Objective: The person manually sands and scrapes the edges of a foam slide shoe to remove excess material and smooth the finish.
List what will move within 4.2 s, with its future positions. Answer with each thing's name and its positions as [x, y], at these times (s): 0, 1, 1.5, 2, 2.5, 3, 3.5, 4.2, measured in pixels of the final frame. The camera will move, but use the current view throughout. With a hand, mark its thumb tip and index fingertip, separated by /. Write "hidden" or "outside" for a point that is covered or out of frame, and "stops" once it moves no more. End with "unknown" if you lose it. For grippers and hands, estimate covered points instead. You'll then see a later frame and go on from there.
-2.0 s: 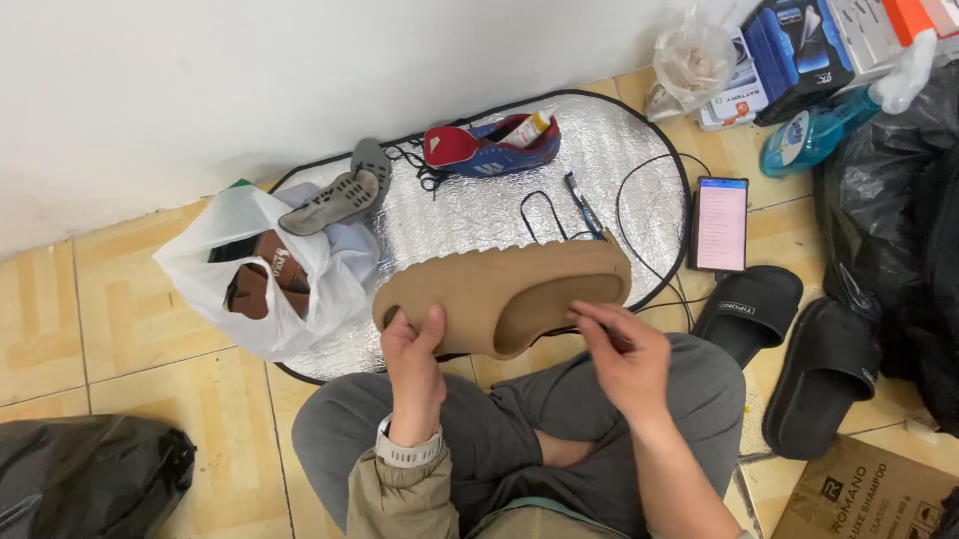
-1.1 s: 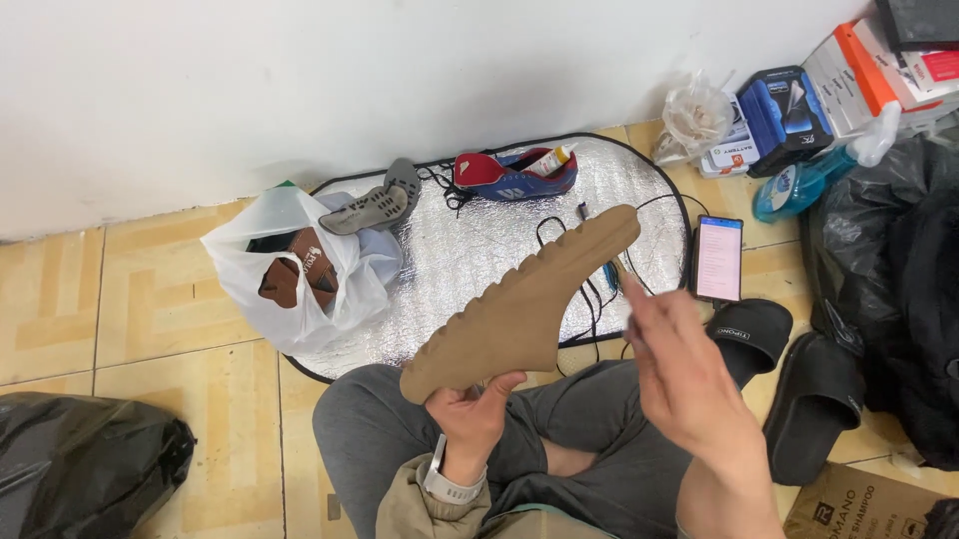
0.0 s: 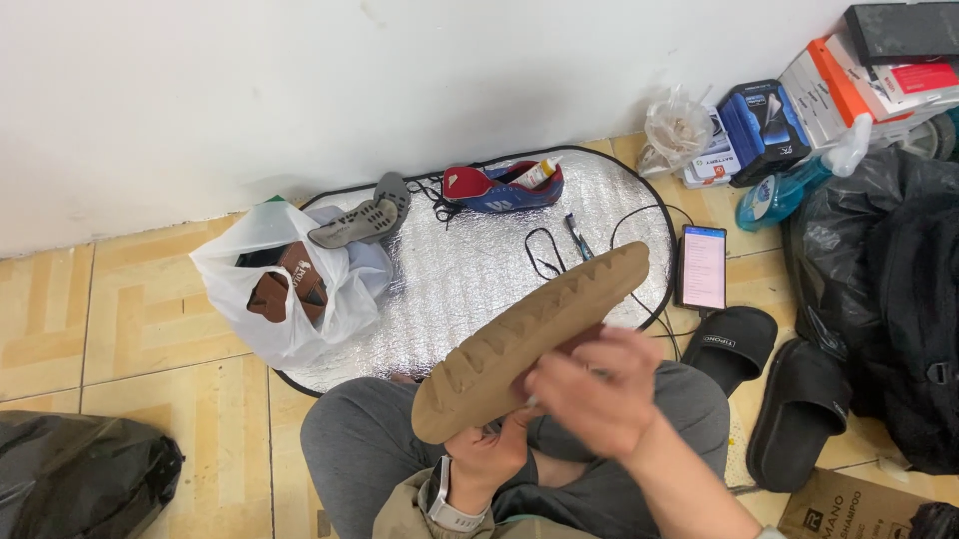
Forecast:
tan foam slide shoe: [524, 344] [532, 349] [526, 357] [515, 361] [515, 370] [504, 344] [515, 349] [505, 363]
dark red sandpaper piece: [562, 352] [563, 370] [604, 322] [612, 307] [622, 285] [515, 407] [529, 376] [582, 328]
left hand: [526, 406]/[515, 389] [522, 411]/[513, 396] [530, 410]/[518, 403] [523, 412]/[509, 406] [520, 421]/[508, 413] [508, 403]/[495, 397] [520, 402]/[502, 384] [511, 411]/[511, 404]
right hand: [533, 373]/[527, 379] [541, 386]/[528, 395] [595, 345]/[578, 330] [637, 308]/[616, 299] [648, 286]/[628, 279] [516, 427]/[510, 417] [514, 408]/[502, 388] [594, 326]/[578, 324]

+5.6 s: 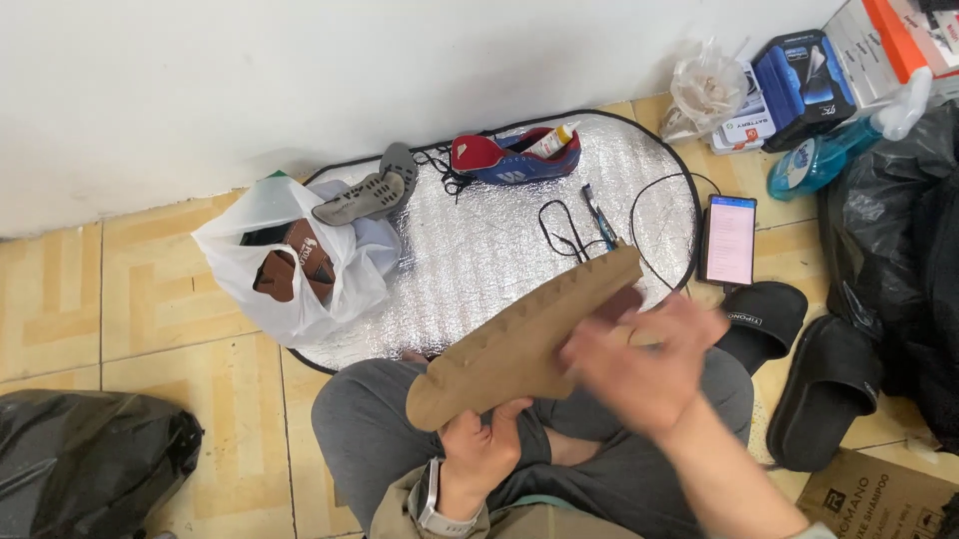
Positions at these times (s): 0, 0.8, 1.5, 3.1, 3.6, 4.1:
tan foam slide shoe: [521, 341] [527, 342] [509, 350] hidden [534, 280] [479, 229]
dark red sandpaper piece: [605, 316] [558, 363] [599, 303] hidden [568, 404] [566, 253]
left hand: [514, 397]/[510, 382] [525, 413]/[511, 386] [522, 399]/[518, 389] unknown
right hand: [575, 345]/[581, 331] [529, 407]/[519, 407] [612, 317]/[595, 306] [652, 516]/[638, 498] [588, 405]/[590, 394] [576, 253]/[584, 238]

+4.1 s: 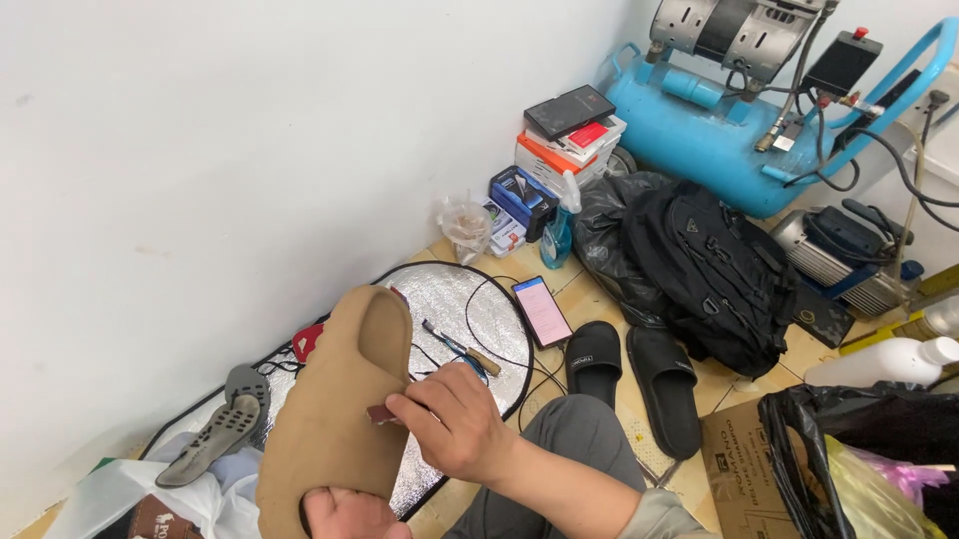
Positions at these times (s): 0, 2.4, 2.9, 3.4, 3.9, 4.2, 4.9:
tan foam slide shoe: [339, 415] hidden hidden [331, 419] [297, 416] [292, 417] [288, 423]
dark red sandpaper piece: [382, 413] [309, 451] [306, 448] [306, 465] [324, 452] stops
right hand: [392, 408]/[389, 397] [318, 442]/[319, 437] [317, 439]/[318, 434] [319, 455]/[315, 447] [343, 442]/[327, 441] stops

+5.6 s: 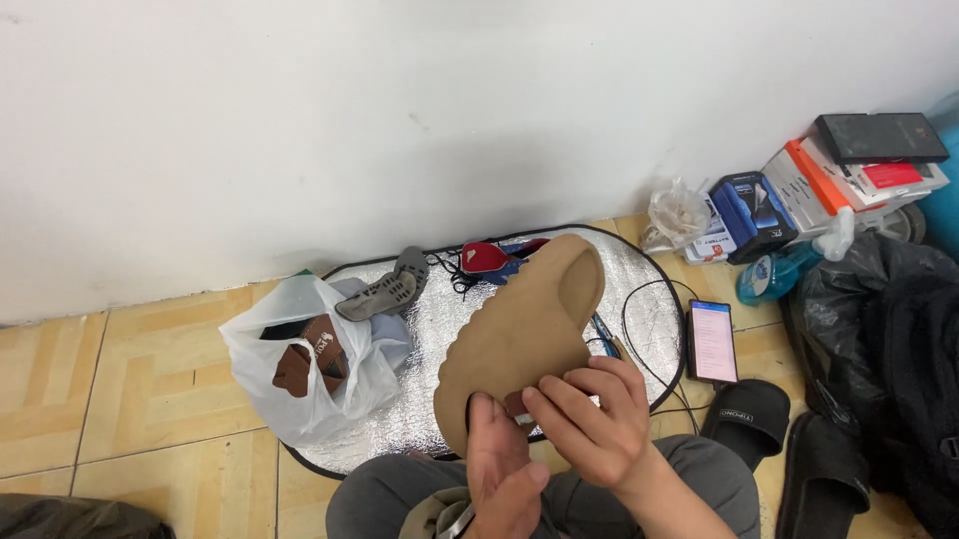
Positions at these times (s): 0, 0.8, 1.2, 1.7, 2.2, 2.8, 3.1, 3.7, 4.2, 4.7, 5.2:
tan foam slide shoe: [518, 341] [538, 353] [538, 364] [529, 370] [528, 372] [529, 370] [532, 373] [542, 380] [534, 384] [555, 397] [563, 405]
dark red sandpaper piece: [518, 404] [538, 396] [541, 410] [605, 333] [570, 378] [610, 304] [604, 308] [593, 330] [548, 390] [654, 326] [658, 412]
left hand: [539, 474]/[512, 366] [549, 417]/[532, 403] [540, 429]/[529, 414] [533, 432]/[515, 417] [532, 436]/[510, 422] [531, 434]/[510, 420] [537, 432]/[523, 426] [544, 435]/[530, 426] [541, 454]/[511, 437] [549, 454]/[532, 439] [541, 475]/[518, 469]
right hand: [543, 398]/[538, 386] [568, 367]/[559, 361] [569, 382]/[560, 370] [626, 335]/[616, 330] [589, 378]/[588, 360] [616, 332]/[610, 315] [608, 326]/[605, 307] [594, 354]/[589, 333] [578, 383]/[576, 368] [665, 333]/[663, 311] [646, 420]/[643, 400]

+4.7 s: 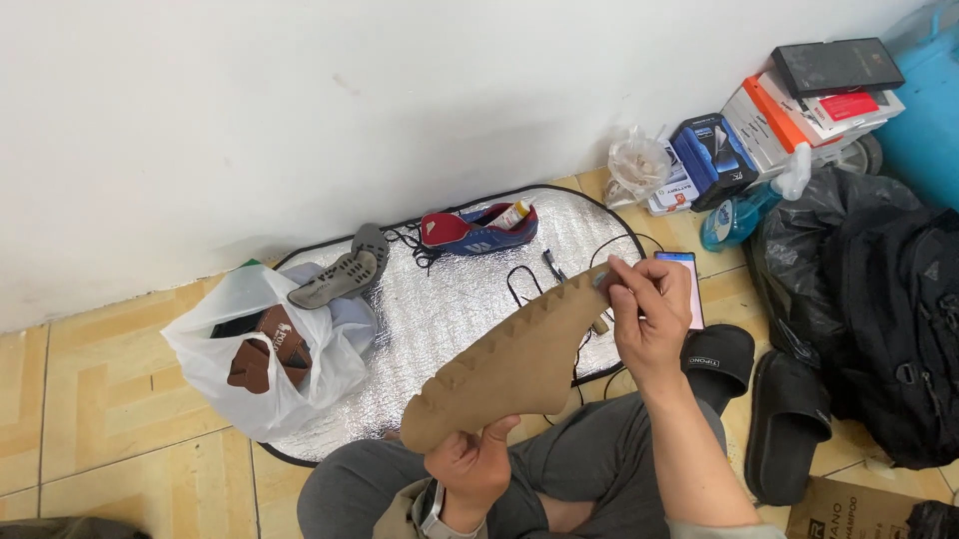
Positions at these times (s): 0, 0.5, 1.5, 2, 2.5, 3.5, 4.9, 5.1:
tan foam slide shoe: [511, 361] [520, 368] [513, 391] [522, 393] [511, 394] [513, 395] [524, 391] [531, 385]
dark red sandpaper piece: [604, 279] [612, 365] [616, 325] [556, 454] [562, 461] [573, 473] [638, 401] [582, 440]
left hand: [508, 417]/[490, 405] [501, 440]/[480, 435] [504, 472]/[480, 450] [514, 470]/[495, 453] [508, 465]/[488, 452] [510, 462]/[478, 440] [520, 460]/[498, 448] [529, 452]/[520, 439]
right hand: [615, 284]/[612, 262] [602, 374]/[597, 355] [624, 357]/[618, 334] [583, 448]/[571, 425] [612, 391]/[610, 370] [582, 447]/[587, 436] [632, 402]/[634, 388] [599, 429]/[586, 425]

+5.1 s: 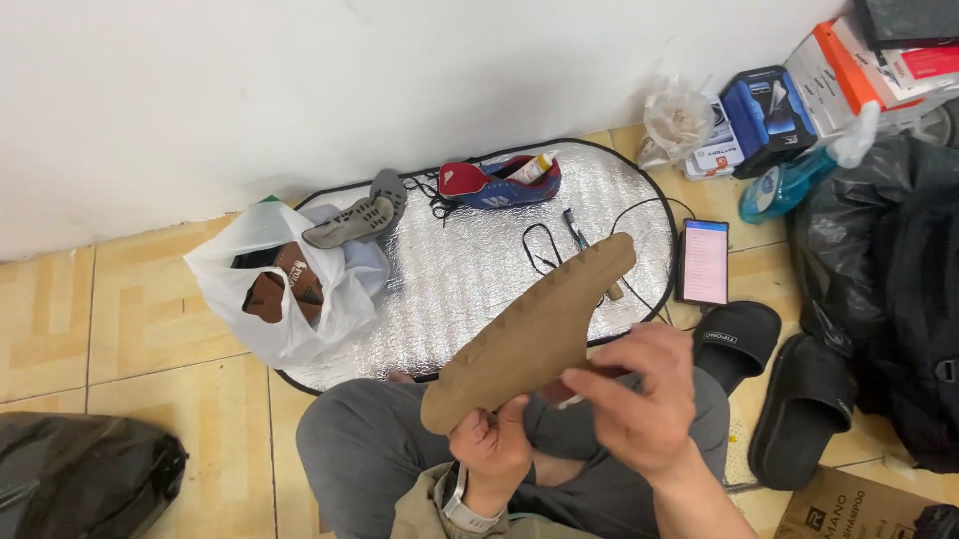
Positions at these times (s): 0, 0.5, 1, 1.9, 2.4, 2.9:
tan foam slide shoe: [524, 337] [508, 328] [516, 342] [492, 323] [484, 322] [474, 351]
dark red sandpaper piece: [560, 392] [523, 368] [491, 389] [505, 349] [494, 315] [491, 373]
left hand: [514, 400]/[507, 387] [500, 397]/[497, 377] [508, 392]/[504, 387] [465, 351]/[470, 348] [461, 347]/[455, 349] [458, 381]/[437, 367]
right hand: [580, 383]/[566, 378] [546, 355]/[534, 345] [516, 372]/[510, 356] [512, 353]/[497, 337] [539, 315]/[518, 309] [639, 141]/[701, 114]

